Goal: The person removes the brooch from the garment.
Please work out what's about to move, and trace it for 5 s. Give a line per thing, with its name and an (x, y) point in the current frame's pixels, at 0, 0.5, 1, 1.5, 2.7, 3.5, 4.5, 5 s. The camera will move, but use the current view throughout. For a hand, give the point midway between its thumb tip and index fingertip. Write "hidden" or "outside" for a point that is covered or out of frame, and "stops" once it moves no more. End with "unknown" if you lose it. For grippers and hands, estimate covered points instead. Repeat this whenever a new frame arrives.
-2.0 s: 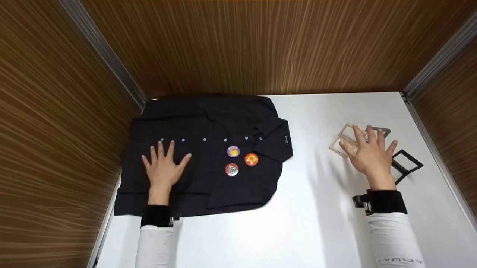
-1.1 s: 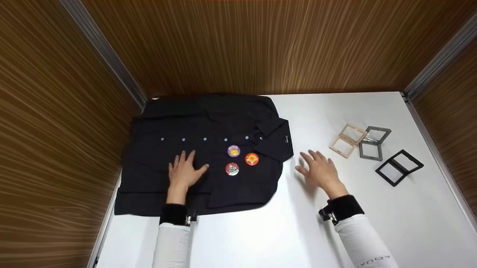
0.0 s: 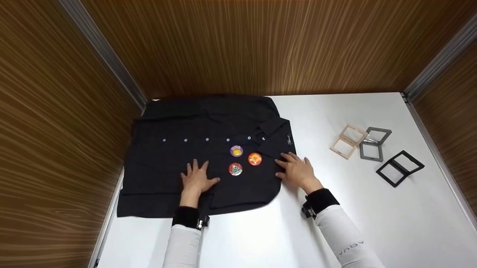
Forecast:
black button-up shirt: (206, 155) (216, 154) (226, 154) (230, 155) stops
red Christmas tree brooch: (236, 169) (236, 169) (236, 169) (236, 169) (236, 169) (261, 172) stops
right hand: (280, 165) (291, 166) (301, 168) (307, 171) (296, 165) (281, 172) stops

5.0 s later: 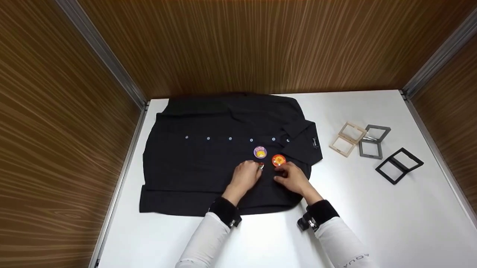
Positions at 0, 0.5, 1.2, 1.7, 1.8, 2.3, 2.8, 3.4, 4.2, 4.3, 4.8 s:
red Christmas tree brooch: (260, 167) (258, 164) (252, 164) stops
left hand: (263, 169) (261, 162) (255, 162) (252, 163) stops
right hand: (279, 172) (279, 172) (265, 170) (263, 168) (262, 168) (261, 164) stops

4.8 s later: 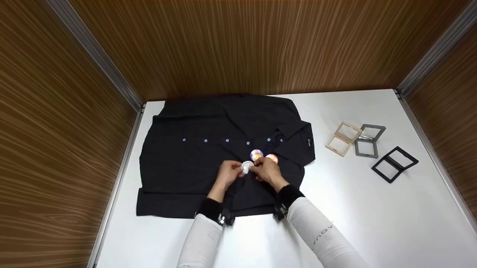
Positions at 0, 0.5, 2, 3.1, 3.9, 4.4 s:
red Christmas tree brooch: (247, 167) (248, 167) (247, 167) (247, 167) (243, 170) (233, 170)
left hand: (247, 166) (247, 166) (248, 166) (249, 166) (246, 166) (233, 166)
right hand: (255, 165) (256, 166) (261, 174) stops

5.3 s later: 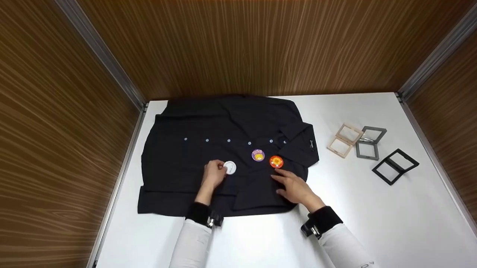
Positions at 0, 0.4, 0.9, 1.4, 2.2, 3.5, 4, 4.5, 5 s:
red Christmas tree brooch: (230, 167) (241, 163) (256, 166) (260, 166) (261, 166) stops
left hand: (230, 165) (241, 161) (256, 163) (261, 163) stops
right hand: (279, 181) (274, 175) (269, 167) stops

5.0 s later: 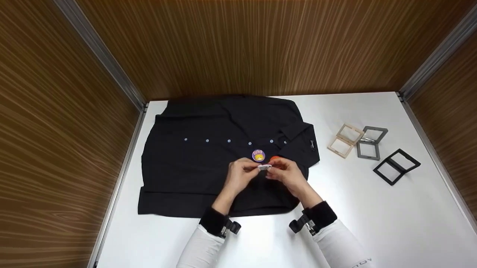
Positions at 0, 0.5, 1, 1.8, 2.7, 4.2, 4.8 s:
red Christmas tree brooch: (265, 167) (265, 169) (266, 171) (272, 173) (311, 159) (341, 147) (340, 147)
left hand: (264, 165) (264, 166) (265, 166) (267, 170) (257, 174) (258, 176) unknown
right hand: (271, 166) (274, 163) (274, 168) (279, 171) (319, 158) (347, 144) (349, 145)

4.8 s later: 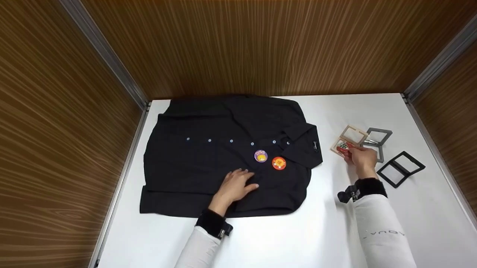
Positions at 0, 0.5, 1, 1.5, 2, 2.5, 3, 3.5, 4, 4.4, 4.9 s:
right hand: (352, 147) (359, 144) (373, 127) (366, 129) (361, 135) (352, 146) (348, 149) (348, 150) (349, 151) (347, 152) (325, 153)

